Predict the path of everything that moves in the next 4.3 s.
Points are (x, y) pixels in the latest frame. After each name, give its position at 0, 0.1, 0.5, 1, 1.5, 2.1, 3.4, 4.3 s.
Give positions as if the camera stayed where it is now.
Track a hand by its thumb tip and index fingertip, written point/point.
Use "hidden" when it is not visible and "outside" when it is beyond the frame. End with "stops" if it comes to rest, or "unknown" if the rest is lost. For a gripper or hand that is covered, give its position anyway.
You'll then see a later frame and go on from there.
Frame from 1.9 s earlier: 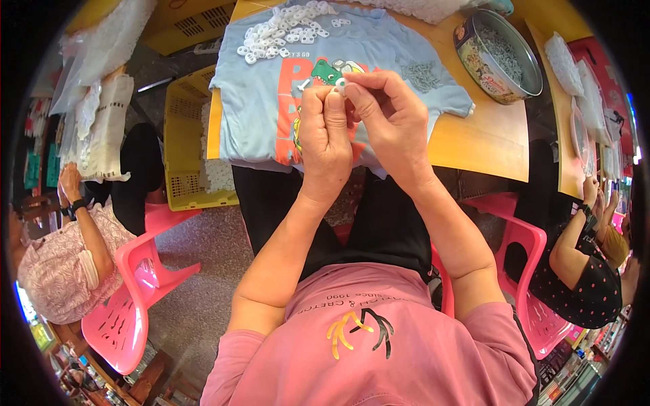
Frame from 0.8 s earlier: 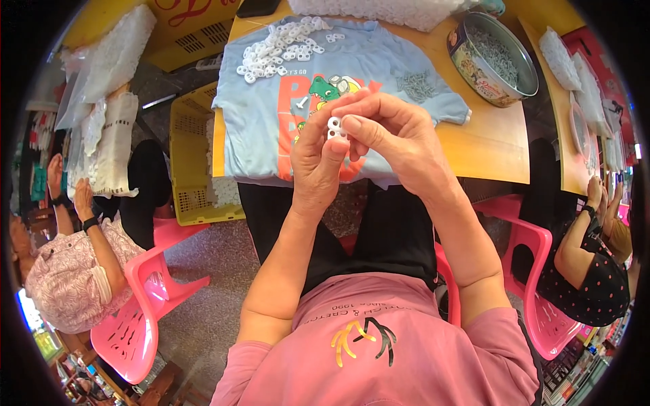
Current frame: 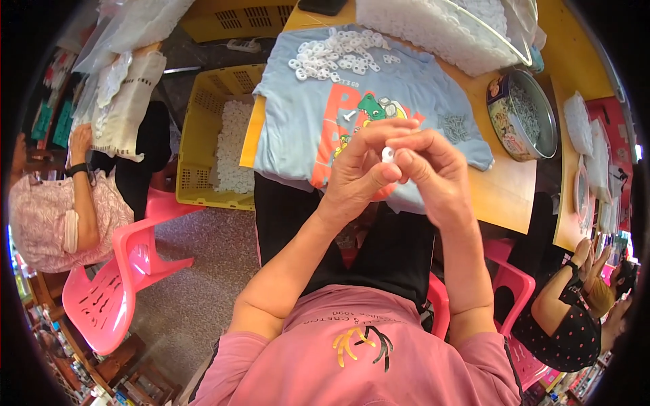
white plastic clip assembly: (388, 154) (383, 130) (192, 153) hidden hidden hidden hidden hidden
white plastic clip half: hidden hidden hidden hidden (357, 70) (397, 127) (402, 145) (410, 163)
left hand: (396, 169)/(399, 128) (385, 151)/(385, 104) (377, 131)/(378, 99) (376, 128)/(377, 98) (372, 130)/(376, 103) (387, 136)/(389, 127) (396, 151)/(399, 146) (405, 166)/(407, 161)
right hand: (401, 152)/(393, 145) (393, 124)/(385, 117) (334, 47)/(331, 43) (343, 79)/(348, 71) (365, 77)/(360, 69) (414, 130)/(404, 131) (412, 152)/(416, 140) (448, 153)/(449, 146)

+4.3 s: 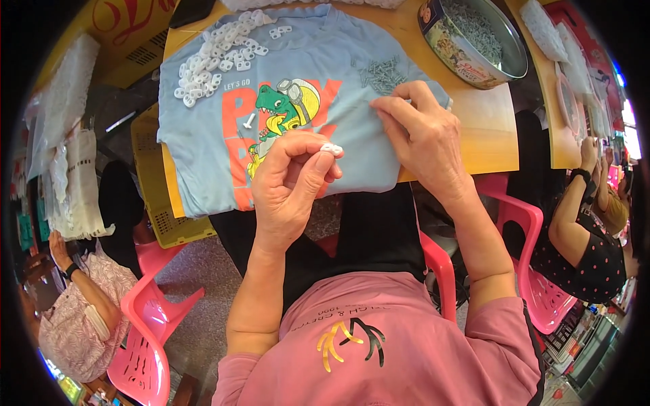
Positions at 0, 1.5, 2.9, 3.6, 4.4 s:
white plastic clip half: (332, 150) (318, 126) (320, 131) (316, 128) (323, 127)
small metal spring: hidden (335, 116) (326, 129) stops
left hand: (327, 157)/(328, 149) (313, 133)/(319, 125) (319, 137)/(319, 134) (319, 134)/(317, 137) (320, 130)/(320, 131)
right hand: (388, 111)/(387, 102) (341, 119)/(338, 111) (326, 114)/(329, 121) (326, 118)/(338, 123) (344, 111)/(342, 123)

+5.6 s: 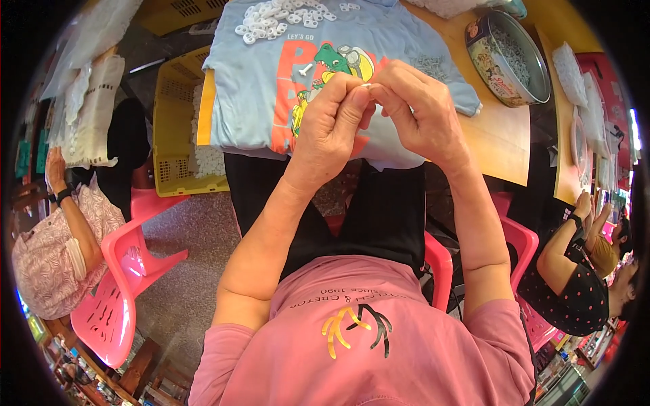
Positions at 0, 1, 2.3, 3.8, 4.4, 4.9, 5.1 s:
right hand: (376, 89)/(381, 89) (376, 88)/(382, 89) (375, 88)/(381, 89) (317, 25)/(312, 19) (299, 32)/(295, 25) (304, 38)/(302, 29) (293, 37)/(284, 29)

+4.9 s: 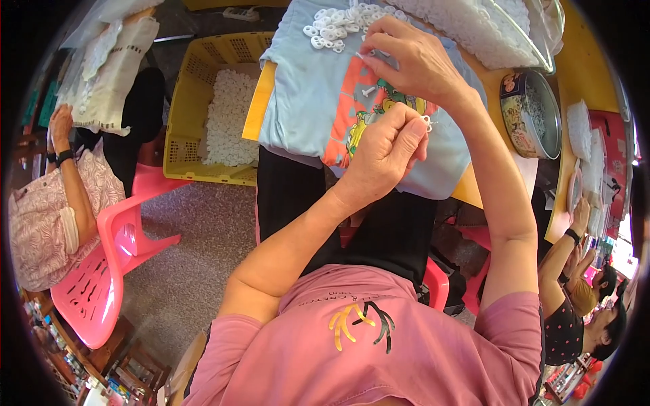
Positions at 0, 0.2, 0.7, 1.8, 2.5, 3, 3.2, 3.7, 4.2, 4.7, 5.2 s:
white plastic clip half: (427, 123) (427, 124) (426, 124) (425, 122) (411, 112) (416, 115) stops
white plastic clip half: hidden hidden hidden (353, 31) (418, 115) (441, 110) (436, 111) (432, 111) stops
small metal spring: (433, 123) (433, 124) (433, 124) hidden hidden hidden hidden hidden hidden (420, 127) (419, 124)
left hand: (422, 123)/(420, 137) (422, 123)/(422, 138) (423, 123)/(422, 139) (421, 123)/(422, 135) (406, 114)/(412, 124) (410, 115)/(414, 128) stops
right hand: (370, 58)/(370, 48) (360, 53)/(354, 43) (376, 51)/(358, 49) (360, 38)/(357, 27) (429, 120)/(420, 109) (448, 116)/(436, 104) (448, 115)/(433, 104) (443, 115)/(429, 104) (446, 118)/(428, 104) (445, 118)/(429, 105) (439, 116)/(427, 102)

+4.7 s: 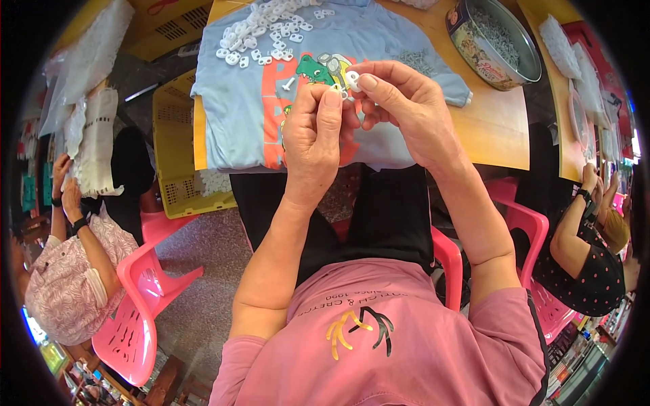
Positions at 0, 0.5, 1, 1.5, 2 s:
white plastic clip half: (338, 91) (337, 89) (331, 84) (332, 91) (319, 111)
white plastic clip half: (352, 80) (348, 79) (335, 79) (331, 83) (316, 100)
left hand: (332, 93)/(343, 100) (332, 92)/(343, 102) (327, 89)/(339, 99) (327, 97)/(340, 102) (320, 128)/(312, 60)
right hand: (367, 78)/(351, 72) (360, 78)/(347, 70) (349, 83)/(336, 67) (343, 76)/(326, 73) (328, 93)/(311, 92)

